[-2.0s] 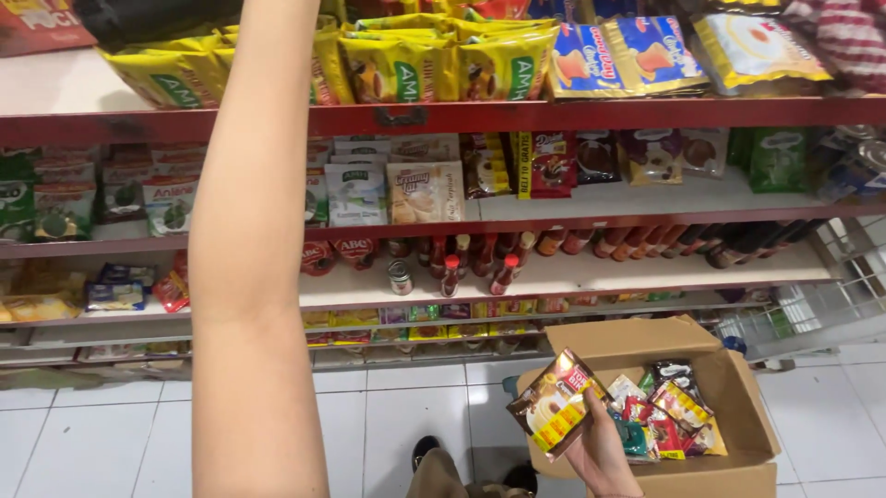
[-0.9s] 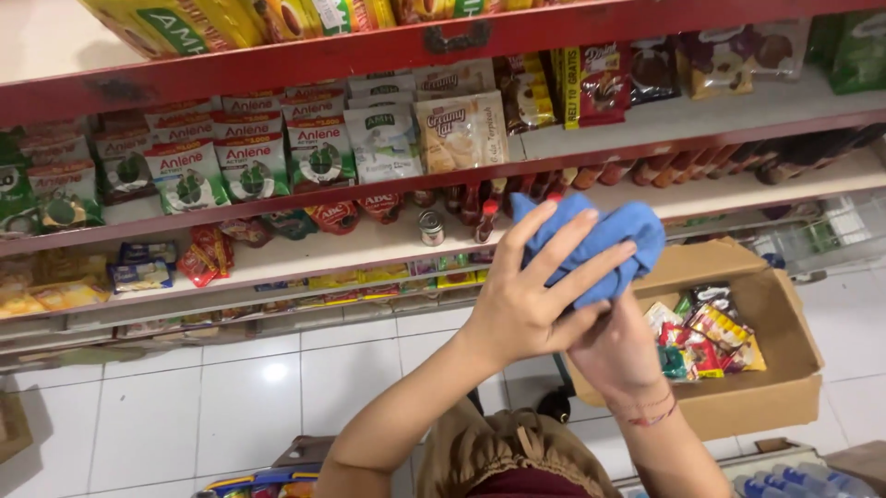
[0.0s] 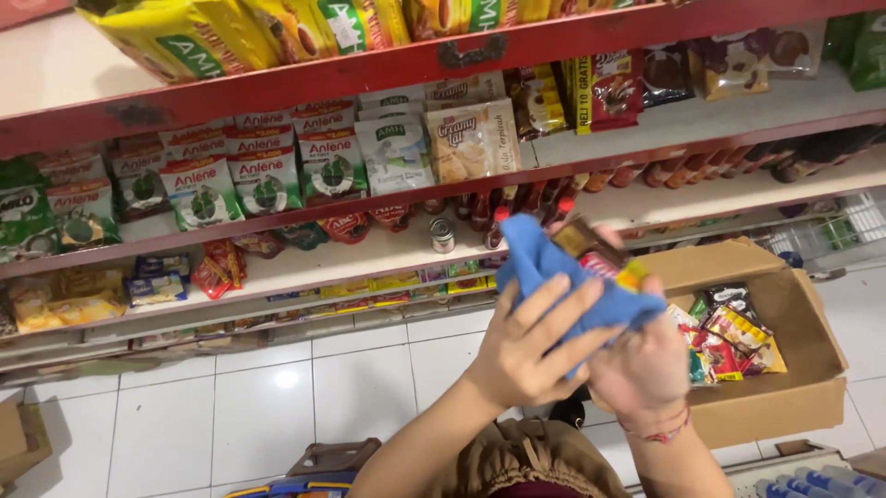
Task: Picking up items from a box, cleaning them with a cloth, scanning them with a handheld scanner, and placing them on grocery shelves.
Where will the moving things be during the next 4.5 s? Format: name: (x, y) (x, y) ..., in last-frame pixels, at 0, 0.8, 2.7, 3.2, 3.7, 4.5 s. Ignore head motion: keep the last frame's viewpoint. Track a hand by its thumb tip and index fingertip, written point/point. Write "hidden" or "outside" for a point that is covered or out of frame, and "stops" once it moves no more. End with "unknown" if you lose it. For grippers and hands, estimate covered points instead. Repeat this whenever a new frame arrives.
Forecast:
brown Torabika cappuccino sachet: (592, 257) (588, 261) (704, 299) (709, 297) (780, 124) hidden
blue cloth: (568, 290) (540, 323) outside stops
left hand: (590, 355)/(607, 322) (541, 371)/(582, 360) unknown
right hand: (648, 275)/(585, 243) (614, 262)/(582, 240) (744, 290)/(712, 271) (753, 288)/(727, 270) (858, 112)/(827, 81) (783, 253)/(714, 210)

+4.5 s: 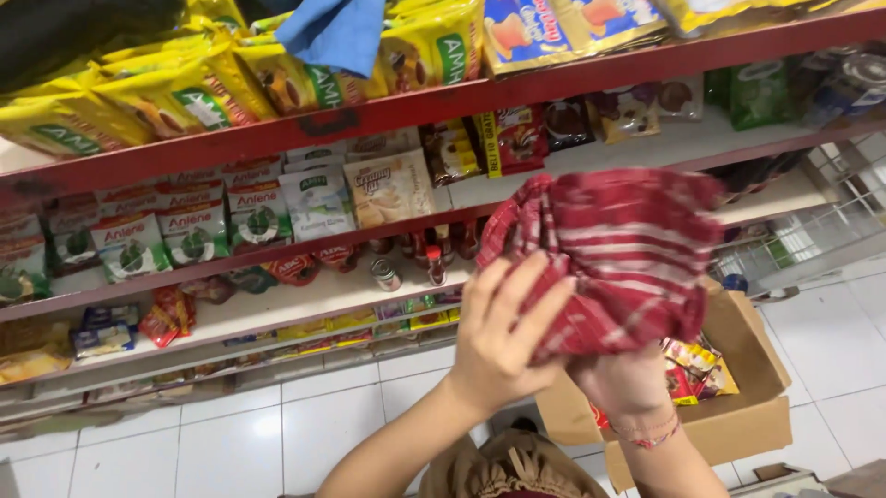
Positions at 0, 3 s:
left hand: (564, 355)/(571, 294) (201, 175)/(190, 150)
right hand: (651, 303)/(594, 261) (492, 269)/(468, 254)

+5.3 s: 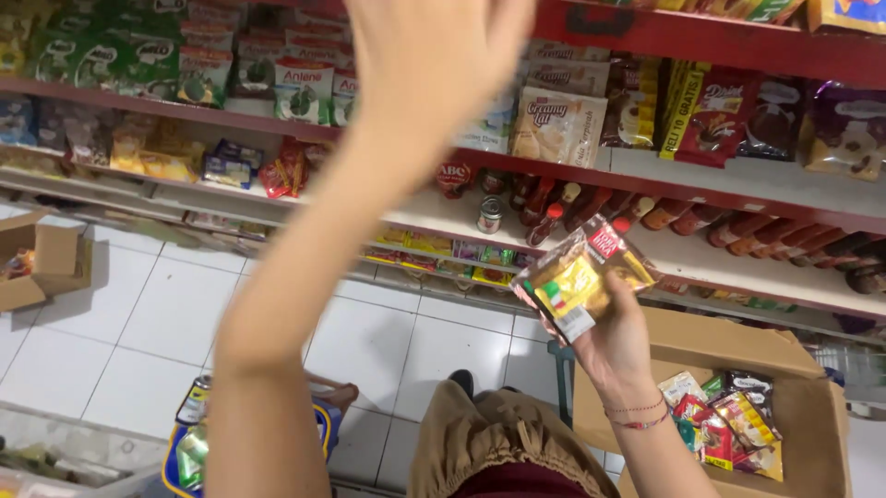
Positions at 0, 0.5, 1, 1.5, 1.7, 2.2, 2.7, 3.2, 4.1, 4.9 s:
brown Torabika cappuccino sachet: (583, 279) (573, 300) (669, 209) (625, 133) (622, 144) (627, 144) (638, 132) stops
brown Torabika cappuccino sachet: (743, 419) (743, 419) (743, 419) (743, 419) (743, 419) (743, 419) (743, 419) (743, 419) (717, 418) (731, 399)
left hand: (539, 39)/outside (570, 304)/(578, 275) (599, 155)/(607, 142) (561, 167)/(577, 108) (559, 173)/(574, 114) (565, 176)/(579, 113) (580, 183)/(596, 129) (654, 382)/(663, 375) (694, 411)/(687, 402) (744, 372)/(746, 372)
right hand: (611, 272)/(583, 258) (574, 326)/(604, 259) (668, 221)/(660, 196) (638, 141)/(658, 128) (631, 153)/(649, 142) (615, 159)/(640, 119) (625, 169)/(664, 138) (667, 412)/(698, 402) (716, 435)/(733, 440) (714, 415)/(731, 402)

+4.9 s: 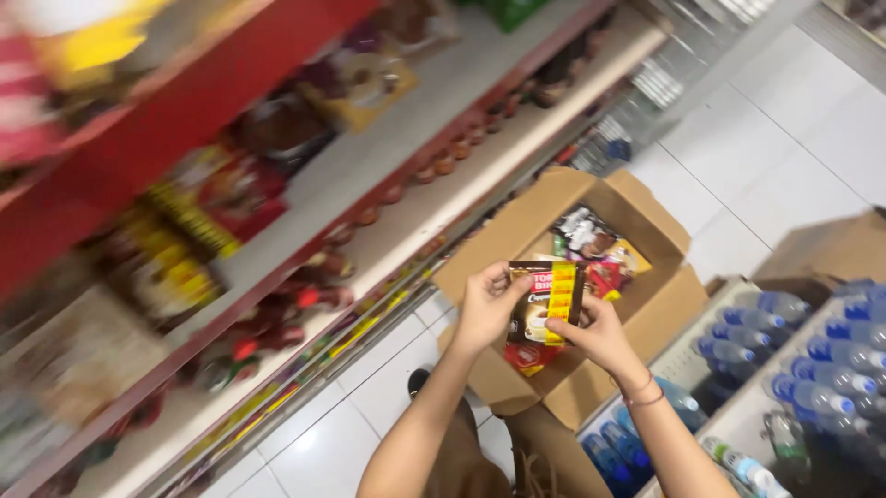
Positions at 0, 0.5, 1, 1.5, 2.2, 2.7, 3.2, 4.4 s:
brown Torabika cappuccino sachet: (544, 303) (230, 306) (157, 244) (187, 249) (213, 273) stops
black Chocolatos sachets: (584, 231) (584, 231) (584, 231) (584, 231) (584, 231) (584, 231) (584, 231) (630, 256)
left hand: (527, 278)/(531, 273) (229, 329)/(205, 299) (178, 274)/(81, 232) (188, 283)/(124, 234) (240, 284)/(187, 243) (522, 322)/(519, 306) (554, 289)/(555, 276) (600, 227)/(592, 222)
right hand: (549, 323)/(552, 295) (292, 277)/(274, 267) (211, 239)/(189, 190) (233, 241)/(196, 200) (291, 272)/(270, 216) (573, 327)/(574, 302) (601, 269)/(623, 243) (658, 264)/(641, 262)

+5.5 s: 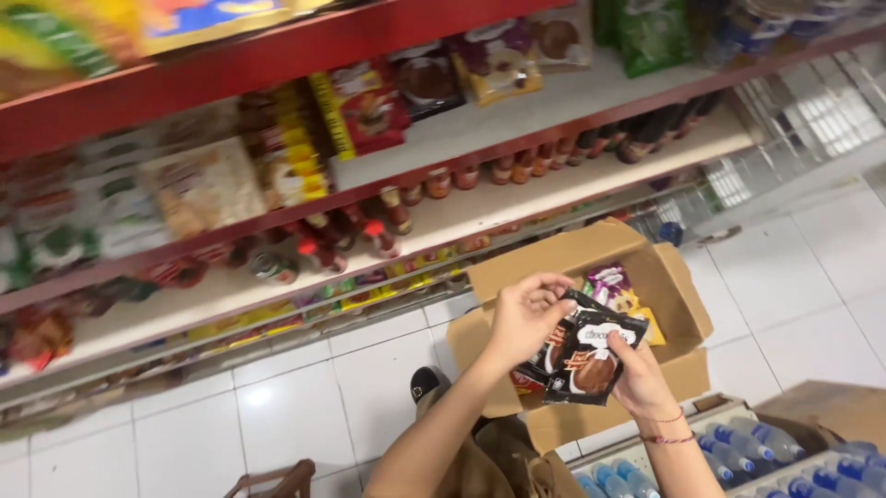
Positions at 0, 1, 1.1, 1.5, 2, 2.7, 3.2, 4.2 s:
blue cloth: hidden hidden hidden (314, 356) (293, 284) (307, 352) (269, 340) (336, 310)
black Chocolatos sachets: (584, 350) (441, 325) (434, 329) (361, 263) (395, 343) (375, 282) (379, 268) hidden
right hand: (614, 332)/(596, 317) (482, 311)/(443, 302) (474, 310)/(432, 300) (425, 337)/(396, 301) (403, 308)/(359, 292) (396, 292)/(407, 236) (455, 264)/(455, 226) (404, 316)/(372, 296)

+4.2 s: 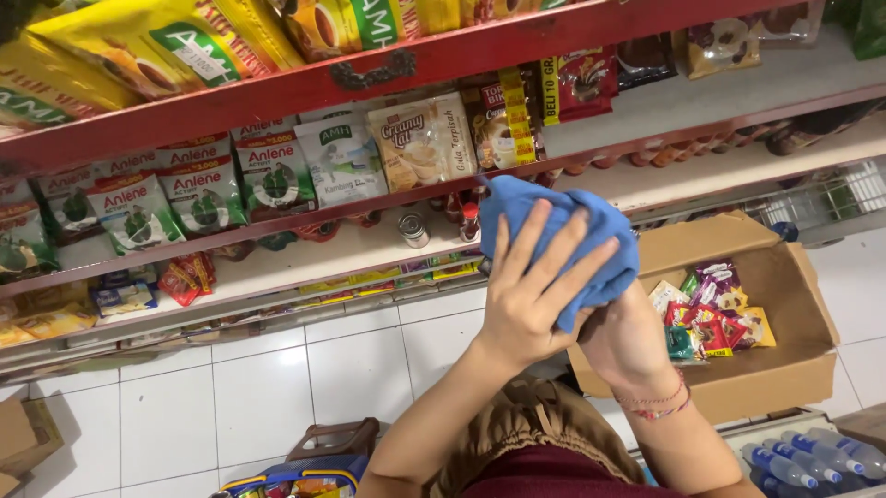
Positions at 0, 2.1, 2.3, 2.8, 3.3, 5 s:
blue cloth: (561, 242) outside outside hidden hidden hidden
red and white checkered cloth: hidden hidden (691, 108) (602, 242) (548, 233) (556, 190)
black Chocolatos sachets: hidden (641, 269) (713, 283) (690, 211) (678, 218) (635, 256)
right hand: (617, 256)/(575, 236) (704, 261)/(666, 239) (742, 256)/(693, 220) (734, 231)/(640, 210) (755, 226)/(692, 188) (651, 255)/(604, 248)

